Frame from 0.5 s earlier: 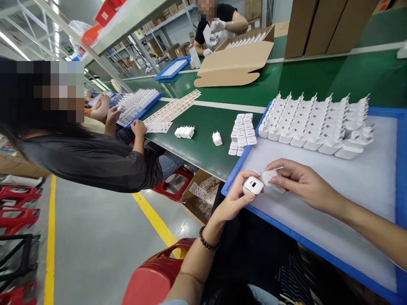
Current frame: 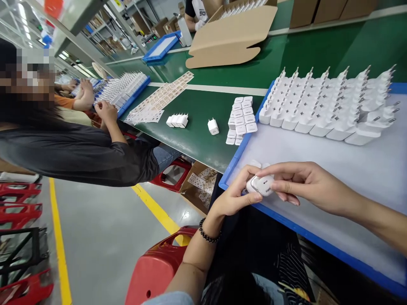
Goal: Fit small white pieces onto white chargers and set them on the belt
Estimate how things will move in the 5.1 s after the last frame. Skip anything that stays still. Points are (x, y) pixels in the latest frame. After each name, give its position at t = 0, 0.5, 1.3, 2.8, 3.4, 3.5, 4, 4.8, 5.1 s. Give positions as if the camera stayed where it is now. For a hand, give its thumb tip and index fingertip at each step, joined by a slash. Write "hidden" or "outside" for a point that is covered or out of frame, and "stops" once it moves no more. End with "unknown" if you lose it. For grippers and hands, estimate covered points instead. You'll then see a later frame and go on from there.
white charger: (256, 186) (257, 187) (258, 189) (262, 193) (272, 201) (272, 200) (266, 192) (268, 193) (270, 195)
small white cover plate: (264, 185) (264, 186) (265, 189) (262, 193) (273, 203) (272, 202) (267, 192) (268, 193) (271, 195)
left hand: (264, 200)/(263, 182) (268, 202)/(262, 184) (270, 205)/(267, 183) (258, 172)/(264, 190) (269, 174)/(275, 207) (268, 173)/(277, 206) (260, 166)/(268, 191) (260, 166)/(270, 191) (263, 169)/(267, 194)
right hand: (265, 186)/(252, 180) (264, 188)/(252, 183) (264, 192)/(251, 182) (266, 193)/(269, 191) (259, 196)/(275, 200) (259, 196)/(274, 199) (264, 199)/(262, 193) (264, 198)/(261, 192) (267, 199)/(269, 197)

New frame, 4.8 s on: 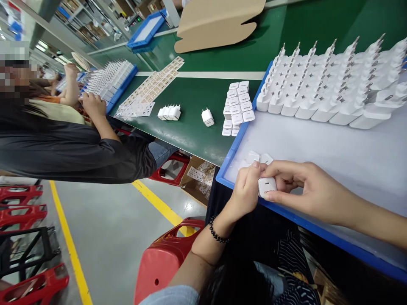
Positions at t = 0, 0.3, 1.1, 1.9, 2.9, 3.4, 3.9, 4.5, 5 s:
white charger: (266, 186) (270, 188) (264, 188) (268, 130) (263, 110) stops
white charger: (208, 117) (208, 117) (208, 117) (208, 117) (208, 117) (214, 118) (213, 122) (215, 128) (259, 175)
small white cover plate: (267, 186) (270, 188) (263, 188) (252, 132) hidden hidden hidden hidden hidden
small white cover plate: hidden hidden hidden (283, 169) (283, 169) (279, 169) (278, 159) (282, 150) (278, 167)
left hand: (258, 159)/(269, 184) (260, 162)/(266, 187) (259, 157)/(265, 188) (262, 140)/(260, 126) (248, 114)/(257, 100) (205, 121)/(214, 113) (208, 125)/(217, 119) (211, 130)/(217, 123) (262, 188)/(264, 165)
right hand: (263, 192)/(259, 186) (266, 193)/(267, 191) (260, 197)/(266, 187) (281, 151)/(277, 151) (277, 152)/(274, 151) (278, 174)/(288, 174) (273, 165)/(258, 157) (272, 157)/(270, 146) (271, 167)/(271, 166)

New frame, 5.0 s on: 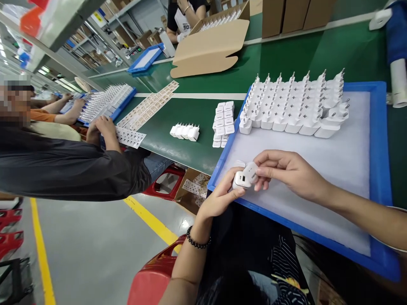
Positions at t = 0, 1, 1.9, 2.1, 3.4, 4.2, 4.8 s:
small white cover plate: (251, 171) (244, 183) (244, 184) (244, 184) (245, 186) stops
left hand: (246, 192)/(249, 172) (255, 205)/(248, 182) (255, 203)/(248, 182) (256, 203)/(248, 182) (258, 205)/(249, 181) (261, 208)/(247, 178) (259, 207)/(247, 178)
right hand: (249, 172)/(251, 172) (249, 180)/(256, 189) (248, 182)/(244, 185) (249, 183)/(244, 184) (248, 185)/(245, 185) (248, 187)/(251, 182) (250, 184)/(256, 181)

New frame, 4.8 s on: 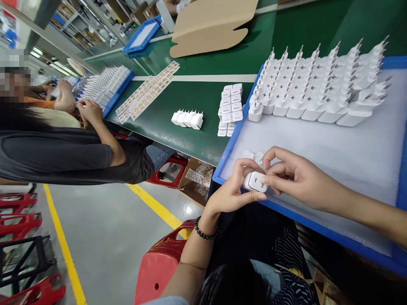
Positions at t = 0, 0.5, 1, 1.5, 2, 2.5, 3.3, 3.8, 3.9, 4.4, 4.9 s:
white charger: (254, 181) (255, 182) (256, 183) (258, 185) (254, 180) (263, 190) (265, 192) (247, 126) stops
small white cover plate: (258, 181) (258, 182) (258, 183) (259, 185) (254, 180) (263, 190) (262, 192) hidden hidden hidden hidden
small white cover plate: (259, 158) (259, 158) (259, 158) (259, 158) (259, 158) (259, 158) (259, 158) (259, 158) (259, 158) (259, 158) (265, 165)
left hand: (270, 201)/(257, 170) (271, 203)/(259, 173) (272, 204)/(270, 180) (273, 205)/(276, 181) (270, 195)/(263, 173) (268, 195)/(269, 184) (271, 205)/(261, 178) (241, 133)/(248, 118) (240, 129)/(248, 120) (243, 128)/(249, 124) (193, 130)/(194, 115)
right hand: (260, 176)/(267, 173) (258, 178)/(268, 177) (260, 181)/(270, 182) (261, 182)/(271, 182) (257, 189)/(250, 178) (259, 184)/(270, 189) (261, 184)/(269, 193) (267, 150)/(265, 158) (270, 147)/(266, 154) (259, 171)/(252, 156) (262, 169)/(259, 166)

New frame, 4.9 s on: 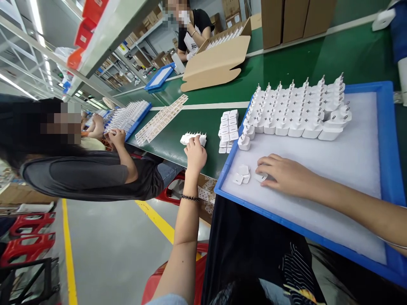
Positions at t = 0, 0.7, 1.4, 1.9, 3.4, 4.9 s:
white charger: (203, 140) (209, 139) (244, 176) (242, 178) (245, 179) (246, 182)
small white cover plate: (261, 177) (262, 171) (253, 166) (248, 174) (252, 177) (251, 182)
left hand: (200, 148)/(200, 136) (208, 143)/(211, 136) (248, 184)/(250, 170) (252, 186)/(253, 172) (256, 188)/(254, 173) (252, 189)/(260, 180)
right hand: (261, 181)/(258, 179) (261, 173)/(264, 178) (256, 166)/(249, 167) (251, 177)/(242, 173) (253, 178)/(241, 170) (251, 182)/(244, 173)

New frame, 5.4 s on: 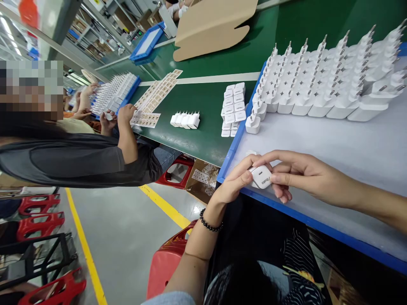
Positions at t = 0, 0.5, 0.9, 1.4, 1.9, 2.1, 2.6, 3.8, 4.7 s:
white charger: (259, 177) (270, 192) (271, 187) (268, 186) (269, 124) (268, 121) (277, 109) (268, 113) (268, 113)
white charger: (195, 121) (195, 121) (195, 121) (195, 121) (195, 121) (195, 121) (195, 121) (202, 122) (221, 137)
small white cover plate: (262, 177) (273, 192) (272, 187) (265, 185) hidden hidden hidden hidden hidden
small white cover plate: hidden hidden hidden (252, 158) (252, 158) (252, 158) (252, 158) (261, 165) (273, 146)
left hand: (253, 173)/(264, 172) (271, 185)/(273, 187) (271, 180)/(275, 180) (259, 174)/(269, 180) (262, 125)/(270, 123) (267, 124)/(260, 124) (272, 105)/(269, 114) (191, 127)/(200, 117) (220, 136)/(225, 128)
right hand: (263, 178)/(253, 173) (266, 185)/(275, 187) (263, 190)/(270, 188) (267, 170)/(260, 177) (292, 136)/(279, 139) (293, 137)/(279, 139) (292, 134)/(282, 138) (263, 169)/(268, 178) (272, 149)/(262, 140)

